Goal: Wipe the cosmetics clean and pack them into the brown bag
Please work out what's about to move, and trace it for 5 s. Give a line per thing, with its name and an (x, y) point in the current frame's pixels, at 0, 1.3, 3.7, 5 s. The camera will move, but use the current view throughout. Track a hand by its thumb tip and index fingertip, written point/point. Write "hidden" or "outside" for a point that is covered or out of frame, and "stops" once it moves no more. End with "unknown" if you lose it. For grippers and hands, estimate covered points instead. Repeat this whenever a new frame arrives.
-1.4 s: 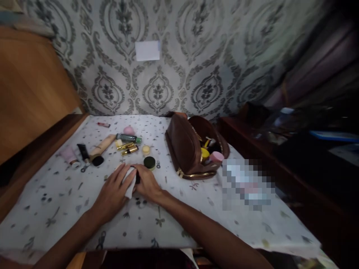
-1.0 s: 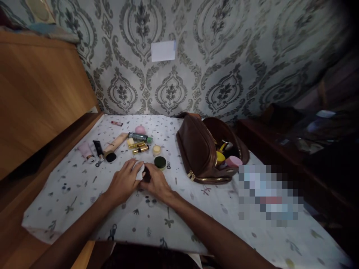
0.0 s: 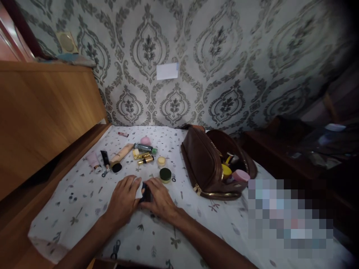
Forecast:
cream jar with navy lid: (145, 192) (142, 197) (143, 185) (153, 175)
white wiping cloth: (139, 191) (137, 190) hidden (141, 201)
right hand: (136, 204)/(141, 188) (137, 207)/(139, 189) (142, 193)/(147, 176) (152, 178)/(154, 171)

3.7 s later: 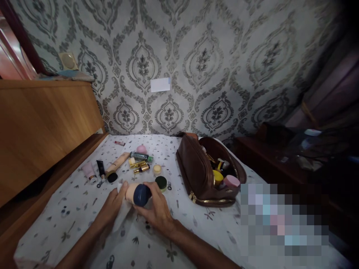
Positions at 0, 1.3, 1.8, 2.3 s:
cream jar with navy lid: (138, 194) (147, 183) (147, 189) (147, 187)
right hand: (137, 203)/(141, 185) (146, 186)/(148, 179) (139, 196)/(148, 177) (142, 194)/(147, 174)

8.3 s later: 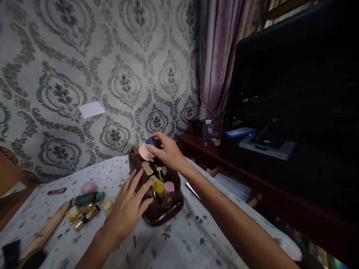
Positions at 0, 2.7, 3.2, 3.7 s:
cream jar with navy lid: (150, 148) (132, 159) hidden hidden
right hand: (147, 145)/(148, 139) (130, 248)/(129, 256) (119, 240)/(115, 234) (110, 233)/(107, 215)

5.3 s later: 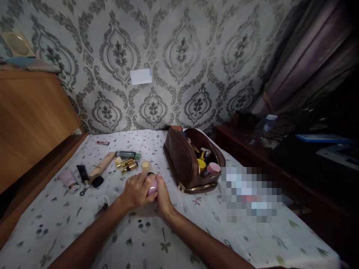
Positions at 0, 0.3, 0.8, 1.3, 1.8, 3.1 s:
pink cosmetic jar: (151, 185) (152, 180) (154, 180) (150, 179) (152, 178) (153, 179)
left hand: (156, 189)/(155, 176) (152, 177)/(154, 176) (158, 187)/(154, 172) (147, 175)/(153, 179) (156, 185)/(150, 168) (155, 189)/(151, 170)

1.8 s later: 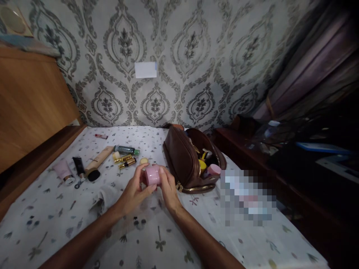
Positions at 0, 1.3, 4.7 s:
left hand: (155, 183)/(149, 165) (153, 187)/(151, 168) (148, 186)/(149, 182)
right hand: (160, 167)/(149, 168) (160, 168)/(152, 176) (190, 141)/(187, 135)

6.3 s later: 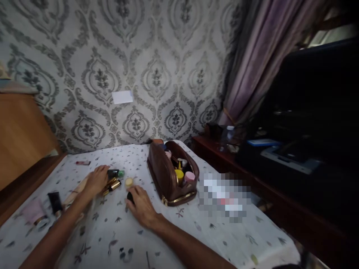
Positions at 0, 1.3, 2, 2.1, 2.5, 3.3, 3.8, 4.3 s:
white wiping cloth: (90, 213) (50, 251) (81, 218) (84, 215) (84, 212) (85, 208) (75, 218) (81, 213)
clear green bottle with green cap: (113, 173) (109, 211) (112, 213) (117, 213) (114, 212) (113, 213) (106, 213) (103, 215)
left hand: (105, 175)/(110, 169) (85, 216)/(89, 198) (94, 213)/(103, 201) (113, 214)/(121, 204) (123, 211)/(120, 210) (102, 198)/(103, 205) (79, 193)/(92, 202) (86, 189)/(95, 195)
right hand: (126, 202)/(125, 192) (123, 216)/(123, 210) (126, 220)/(123, 213) (126, 220)/(124, 213) (127, 220)/(123, 214) (127, 219)/(123, 213) (122, 220)/(118, 217) (113, 216)/(113, 231)

